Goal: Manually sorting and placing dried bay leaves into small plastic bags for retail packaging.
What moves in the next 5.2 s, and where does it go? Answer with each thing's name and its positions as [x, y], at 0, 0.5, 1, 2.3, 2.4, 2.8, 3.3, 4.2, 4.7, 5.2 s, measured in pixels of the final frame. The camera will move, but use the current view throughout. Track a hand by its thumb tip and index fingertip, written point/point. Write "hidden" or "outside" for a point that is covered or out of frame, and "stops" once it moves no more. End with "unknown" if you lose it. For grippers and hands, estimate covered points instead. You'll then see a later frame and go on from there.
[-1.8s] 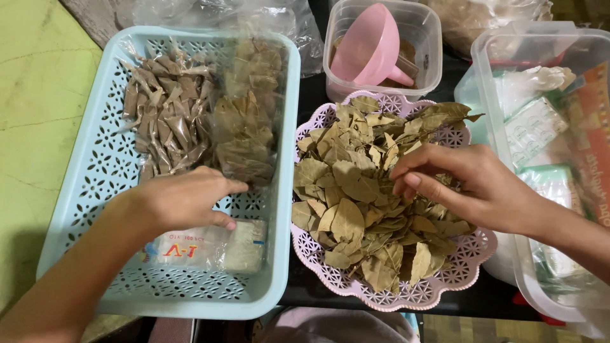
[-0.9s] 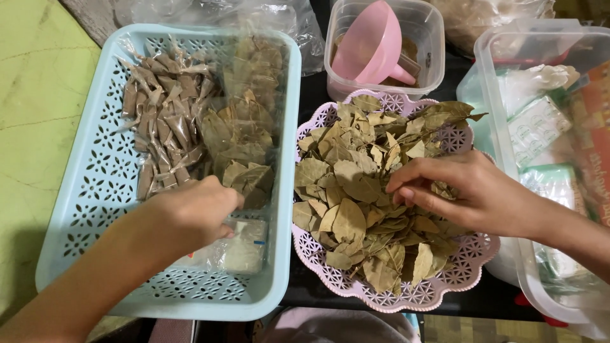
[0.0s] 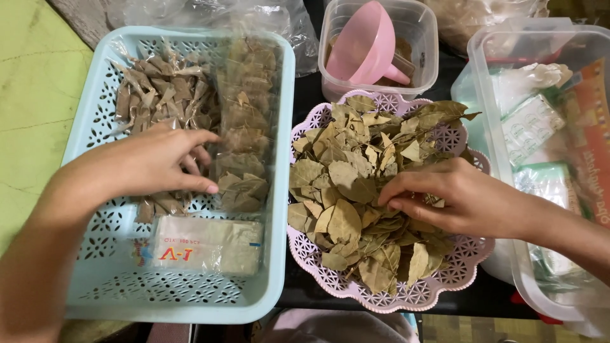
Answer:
small clear plastic bag: hidden hidden hidden [365, 238] [369, 241] [372, 207] [375, 218] [356, 221] [356, 215] [359, 213]
left hand: [216, 192]/[221, 140] [232, 230]/[224, 244] [233, 239]/[235, 245] [366, 226]/[373, 225] [367, 230]/[375, 233] [345, 199]/[348, 200] [359, 216]/[370, 195] [361, 217]/[368, 216] [357, 213]/[360, 206] [356, 215]/[361, 208]
right hand: [394, 206]/[380, 206] [393, 210]/[379, 208] [394, 212]/[378, 208] [392, 246]/[365, 171] [396, 233]/[361, 193] [411, 188]/[404, 179] [401, 207]/[400, 196] [389, 211]/[374, 183] [432, 160]/[415, 151] [383, 153]/[367, 116]

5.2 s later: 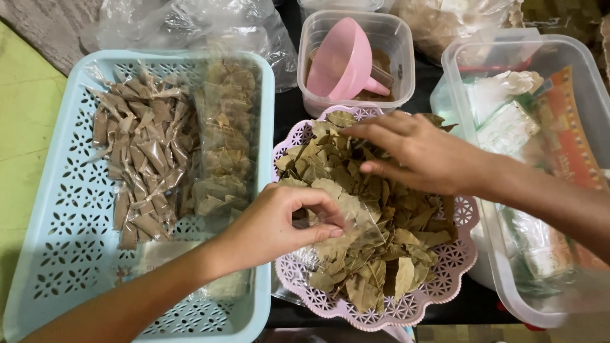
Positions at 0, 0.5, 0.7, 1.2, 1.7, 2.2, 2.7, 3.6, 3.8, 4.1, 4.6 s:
small clear plastic bag: [341, 234] [342, 230] [344, 228] [346, 229] [342, 224] [344, 220] [343, 220] [342, 222] [341, 222] [341, 221] [343, 217]
small dried bay leaf: hidden hidden hidden hidden hidden [385, 124] [382, 158] [374, 190] [371, 188] [363, 194] [356, 205]
left hand: [339, 237]/[344, 229] [335, 234]/[340, 226] [340, 232]/[343, 224] [337, 234]/[342, 226] [336, 226]/[342, 218] [335, 225]/[338, 216] [336, 225]/[336, 215] [337, 229]/[342, 218] [336, 227]/[340, 216] stops
right hand: [363, 171]/[346, 133] [368, 174]/[359, 156] [365, 165]/[319, 155] [386, 179]/[363, 177] [339, 138]/[337, 125] [401, 124]/[400, 113] [404, 155]/[383, 143] [390, 204]/[365, 172] [389, 208]/[374, 165] [392, 197]/[379, 177] [387, 180]/[363, 180]

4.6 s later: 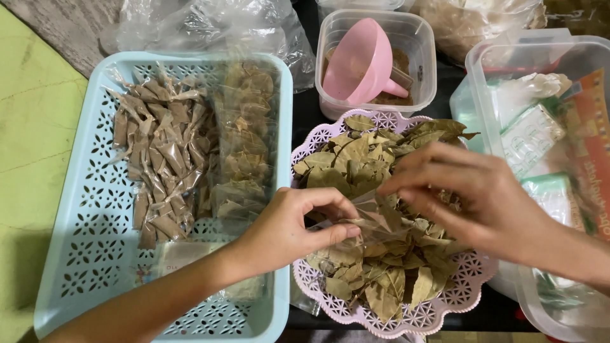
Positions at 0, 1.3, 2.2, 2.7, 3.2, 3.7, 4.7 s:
long dried bay leaf: hidden [428, 158] [395, 207] [408, 200] [372, 210] [360, 215] hidden
right hand: [408, 193]/[384, 192] [473, 148]/[455, 124] [433, 187]/[415, 164] [440, 188]/[428, 169] [413, 217]/[410, 194] [405, 213]/[378, 208] [394, 189]/[391, 169]

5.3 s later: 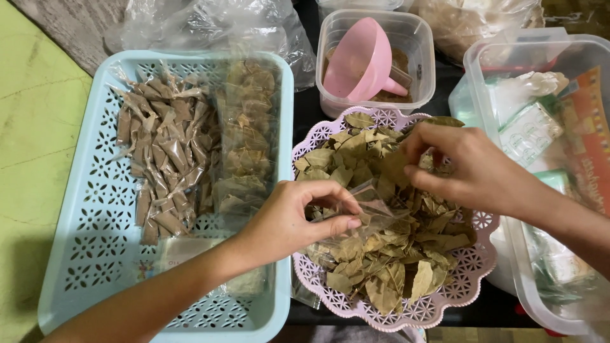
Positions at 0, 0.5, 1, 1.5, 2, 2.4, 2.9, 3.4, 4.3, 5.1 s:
pale dried bay leaf: [396, 166] [403, 149] [415, 147] [399, 181] [378, 196] [365, 209] hidden hidden hidden hidden
right hand: [411, 172]/[409, 170] [420, 144]/[401, 134] [437, 141]/[428, 123] [426, 180]/[419, 164] [408, 199]/[411, 175] [384, 221]/[380, 211] [389, 208]/[383, 196] [397, 199]/[381, 194] [387, 161]/[368, 142] [463, 127]/[477, 101]

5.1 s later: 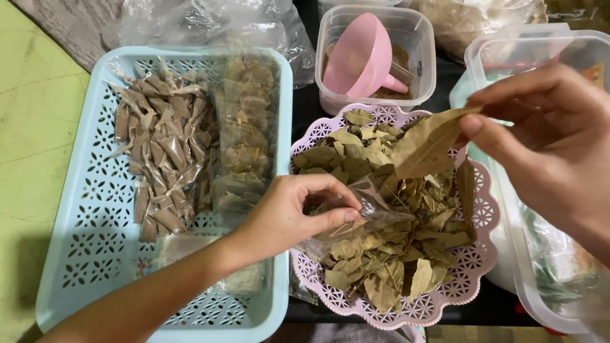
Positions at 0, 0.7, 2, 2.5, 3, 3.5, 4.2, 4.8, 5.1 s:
broad dried bay leaf: [429, 143] [387, 183] [360, 211] hidden hidden hidden hidden hidden hidden
dark dried bay leaf: hidden hidden hidden hidden [406, 158] [391, 181] [375, 190] hidden hidden
right hand: [463, 123]/[477, 98] [428, 174]/[437, 167] [400, 184]/[388, 181] [397, 223]/[397, 194] [421, 168]/[420, 133] [410, 196]/[410, 162] [396, 205]/[403, 185] [391, 218]/[356, 201] [413, 165]/[391, 160]

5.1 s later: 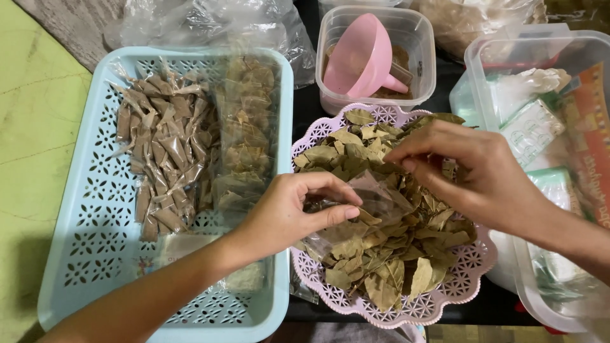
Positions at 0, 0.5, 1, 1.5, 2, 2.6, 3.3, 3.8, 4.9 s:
small clear plastic bag: [362, 210] [363, 209] [364, 209] [360, 208] [355, 213] [349, 213] [347, 211] [375, 186] [345, 158]
olive dried bay leaf: hidden hidden [411, 148] [405, 175] [373, 193] [351, 193] hidden hidden hidden
left hand: [353, 214]/[358, 204] [353, 216]/[358, 204] [353, 215]/[359, 202] [353, 217]/[358, 204] [352, 215]/[353, 209] [353, 215]/[356, 207] [352, 215]/[360, 200] [350, 213]/[358, 190] [297, 226]/[279, 205]
right hand: [413, 164]/[390, 159] [394, 178]/[391, 160] [428, 143]/[422, 123] [424, 177]/[422, 152] [402, 200]/[409, 186] [388, 201]/[369, 174] [385, 203]/[372, 190] [411, 166]/[404, 138] [400, 111]/[396, 105]

